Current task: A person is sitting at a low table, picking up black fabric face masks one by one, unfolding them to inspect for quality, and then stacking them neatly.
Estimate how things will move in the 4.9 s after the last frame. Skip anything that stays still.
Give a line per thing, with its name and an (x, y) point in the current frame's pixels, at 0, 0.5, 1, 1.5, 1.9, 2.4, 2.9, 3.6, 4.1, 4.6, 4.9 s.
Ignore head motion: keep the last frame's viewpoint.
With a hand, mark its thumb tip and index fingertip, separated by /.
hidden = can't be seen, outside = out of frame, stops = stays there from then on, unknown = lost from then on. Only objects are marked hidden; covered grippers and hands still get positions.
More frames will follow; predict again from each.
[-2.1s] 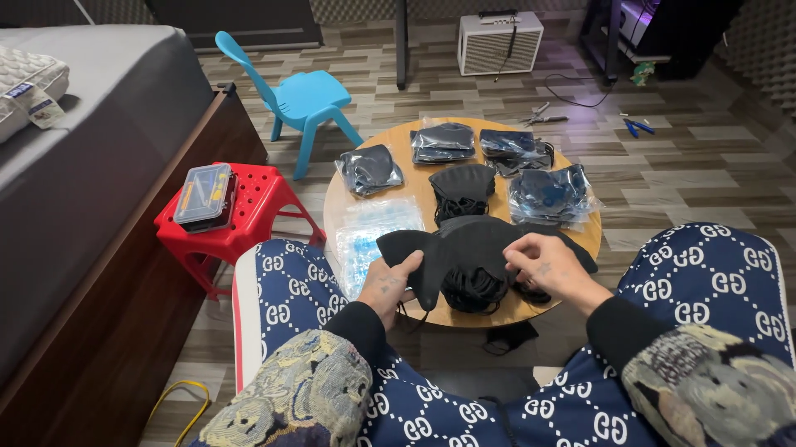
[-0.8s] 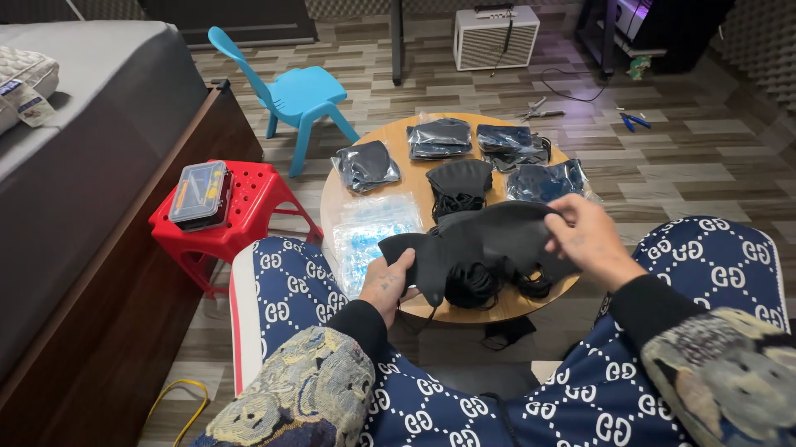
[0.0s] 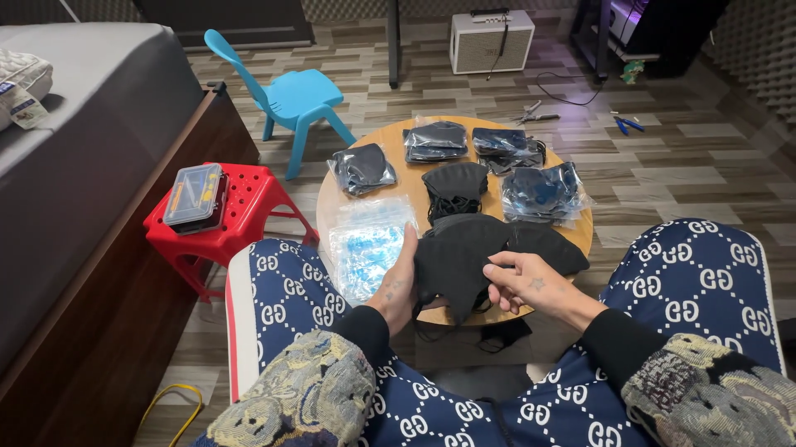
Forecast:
stack of black face masks: (435, 273) (465, 281) (470, 276) (442, 272) (426, 271) (426, 274) (423, 272) (430, 270) (447, 275) (453, 281) (461, 282)
black face mask: (453, 271) (465, 279) (470, 273) hidden hidden hidden hidden hidden hidden hidden hidden
black face mask: (550, 245) (550, 245) (550, 245) (550, 245) (550, 245) (511, 234) (484, 240) (456, 274) (462, 270) (460, 278) (465, 279)
left hand: (419, 219)/(443, 247) (444, 234)/(455, 247) (430, 228)/(443, 237) (438, 251)/(433, 266) (421, 252)/(417, 267) (420, 255)/(414, 270) (417, 254)/(413, 267) (453, 254)/(451, 265) (422, 211)/(450, 243) (443, 240)/(446, 263) (446, 242)/(449, 267)
right hand: (485, 269)/(487, 265) (491, 256)/(483, 273) (491, 254)/(479, 270) (476, 246)/(474, 260) (488, 247)/(503, 227) (499, 241)/(520, 225) (526, 224)/(519, 219) (484, 266)/(480, 266) (488, 266)/(482, 274) (480, 258)/(480, 276) (482, 258)/(479, 274)

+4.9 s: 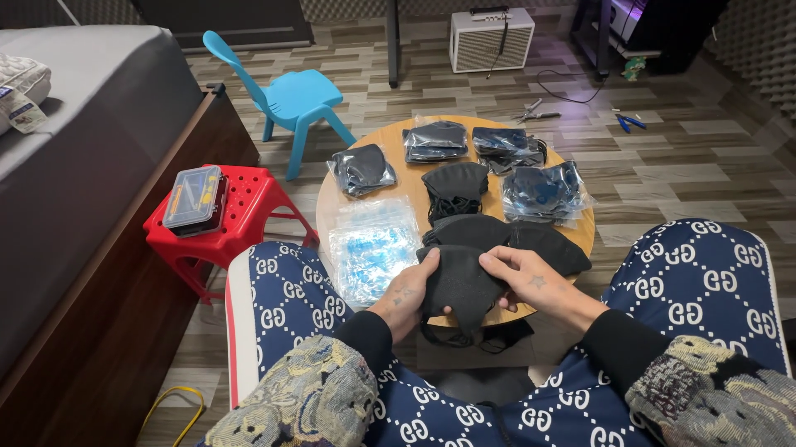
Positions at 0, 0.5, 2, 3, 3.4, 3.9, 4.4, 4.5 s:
stack of black face masks: (460, 283) (465, 273) (435, 275) (413, 255) (436, 271) (447, 273) (471, 270) (472, 272)
black face mask: (551, 245) (551, 245) (509, 237) (460, 273) (454, 274) (459, 270) (471, 269) (472, 270)
left hand: (445, 243)/(448, 268) (425, 227)/(440, 235) (432, 253)/(426, 271) (436, 249)/(436, 264) (456, 250)/(455, 262) (441, 236)/(443, 257) (432, 232)/(443, 228) (437, 234)/(446, 231)
right hand: (481, 259)/(479, 276) (486, 255)/(475, 270) (502, 238)/(517, 223) (501, 260)/(494, 264) (489, 265)/(490, 255) (485, 252)/(483, 270) (490, 247)/(484, 265) (490, 248)/(483, 266)

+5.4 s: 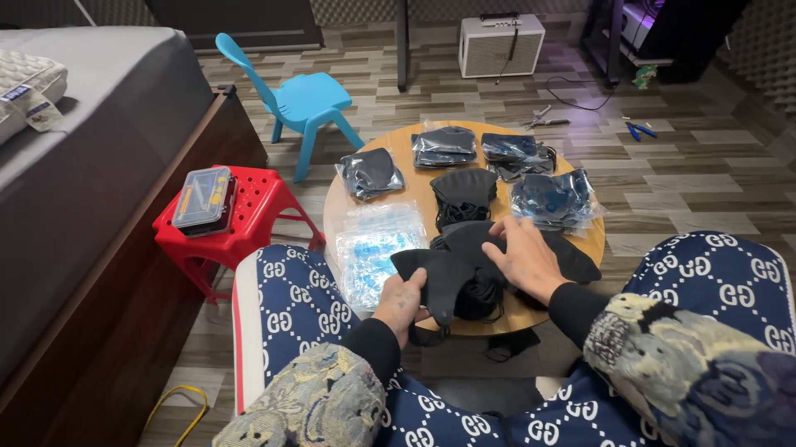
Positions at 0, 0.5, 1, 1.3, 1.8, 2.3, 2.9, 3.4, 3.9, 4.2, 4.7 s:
stack of black face masks: (434, 277) (438, 279) (437, 278) (431, 274) (442, 280) (455, 280) (475, 285) (472, 284) (430, 276) (436, 280) (436, 280)
black face mask: (572, 258) (572, 258) (493, 248) (512, 252) (472, 290) (468, 288) (477, 283) (474, 281) hidden hidden hidden
black face mask: hidden hidden hidden hidden (566, 254) (566, 254) (566, 254) (566, 254) (566, 254) (566, 254) (498, 243)
left hand: (429, 261)/(422, 273) (434, 267)/(423, 275) (432, 266)/(424, 274) (424, 262)/(416, 271) (475, 274)/(469, 274) (440, 233)/(457, 262) (437, 239)/(451, 238) (444, 235)/(464, 241) (427, 262)/(422, 273) stops
right hand: (488, 250)/(495, 238) (502, 257)/(518, 229) (512, 239)/(515, 233) (552, 236)/(548, 230) (505, 279)/(504, 272) (503, 277)/(498, 283) (498, 265)/(490, 279) (494, 262)/(487, 277) (486, 246)/(493, 236) (490, 255)/(507, 228) (503, 240)/(512, 235)

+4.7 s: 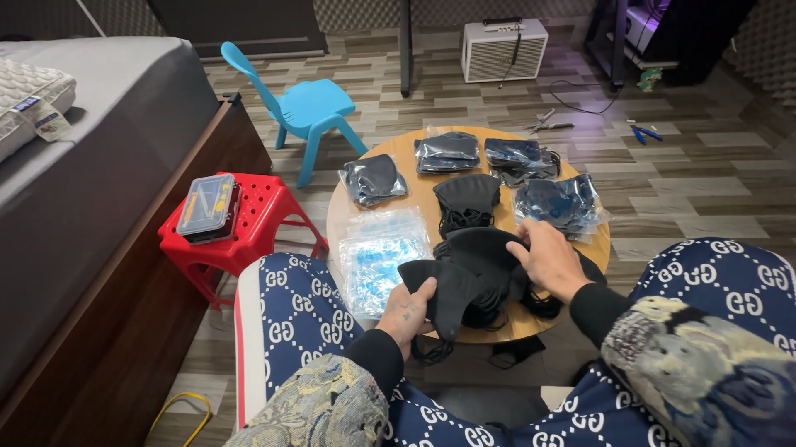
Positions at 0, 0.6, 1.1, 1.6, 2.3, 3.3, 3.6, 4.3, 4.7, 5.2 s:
stack of black face masks: (442, 288) (432, 276) (445, 285) (458, 292) (483, 296) (441, 284) (447, 285) (429, 277) (446, 283) (458, 288)
black face mask: (504, 252) (497, 297) (477, 296) (479, 297) (490, 298) hidden hidden hidden hidden hidden
black face mask: hidden (574, 262) (574, 262) (574, 262) (574, 262) (574, 262) (574, 262) (521, 255) (475, 297) (480, 300)
left hand: (437, 272)/(428, 281) (446, 266)/(440, 276) (447, 262)/(457, 280) (456, 261)/(458, 282) (440, 248)/(461, 250) (432, 271)/(428, 283) (442, 270)/(433, 280) (421, 262)/(410, 274) (458, 268)/(458, 279) (459, 253)/(467, 280)
right hand: (509, 247)/(518, 242) (522, 272)/(512, 278) (499, 288)/(494, 298) (495, 274)/(490, 286) (499, 268)/(492, 290) (492, 255)/(500, 240) (495, 267)/(511, 237) (551, 234)/(547, 225) (505, 278)/(504, 270) (496, 281)/(503, 280)

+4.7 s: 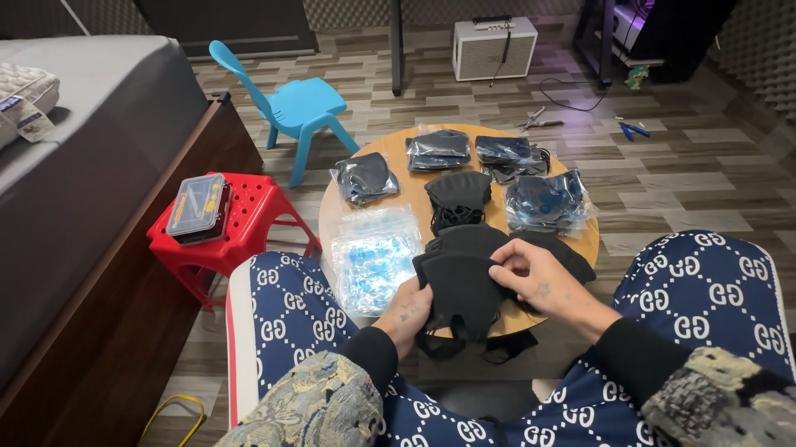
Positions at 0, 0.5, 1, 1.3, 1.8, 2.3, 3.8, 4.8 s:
stack of black face masks: (438, 278) (449, 282) (463, 290) (470, 284) (471, 289) (461, 283) (416, 270) (449, 283)
black face mask: (562, 252) (562, 252) (562, 252) (562, 252) (562, 252) (562, 252) (531, 251) (463, 286)
left hand: (449, 262)/(449, 273) (450, 247)/(458, 274) (453, 255)/(455, 274) (426, 241)/(443, 240) (430, 244)/(450, 246) (462, 261)/(463, 271) (409, 261)/(403, 268) (439, 234)/(451, 267)
right hand: (495, 272)/(495, 264) (487, 275)/(494, 274) (486, 262)/(485, 271) (489, 261)/(481, 277) (488, 262)/(478, 280) (470, 249)/(467, 264) (554, 233)/(550, 223) (486, 276)/(493, 272)

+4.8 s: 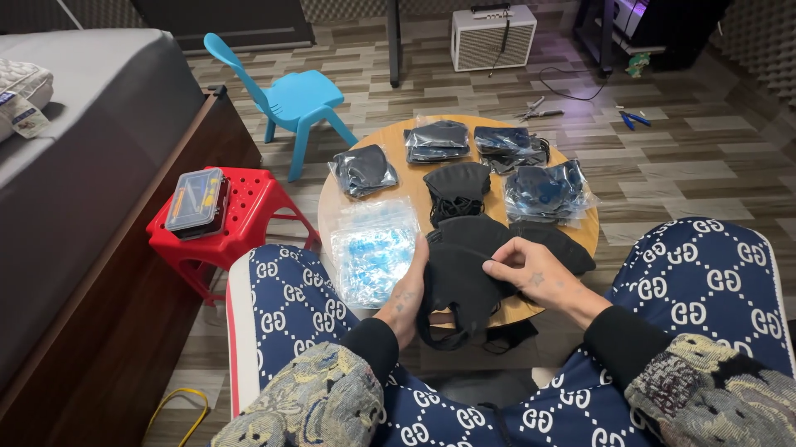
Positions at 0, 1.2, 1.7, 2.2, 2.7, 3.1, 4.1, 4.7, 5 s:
stack of black face masks: (448, 276) (468, 277) (427, 268) (437, 274) (439, 276) (437, 277) (427, 267) (442, 271) (449, 274)
black face mask: (558, 243) (558, 243) (558, 243) (558, 243) (558, 243) (499, 239) (456, 275) stops
left hand: (437, 226)/(450, 259) (427, 230)/(455, 231) (426, 255)/(426, 271) (436, 257)/(433, 270) (437, 258)/(430, 270) (437, 262)/(431, 273) (456, 256)/(454, 267) (445, 242)/(452, 267) (441, 244)/(440, 263)
right hand: (486, 268)/(493, 264) (481, 252)/(482, 276) (476, 245)/(479, 248) (483, 256)/(501, 222) (492, 254)/(508, 230) (499, 240)/(512, 232) (490, 263)/(490, 260) (489, 265)/(487, 270) (488, 265)/(487, 278)

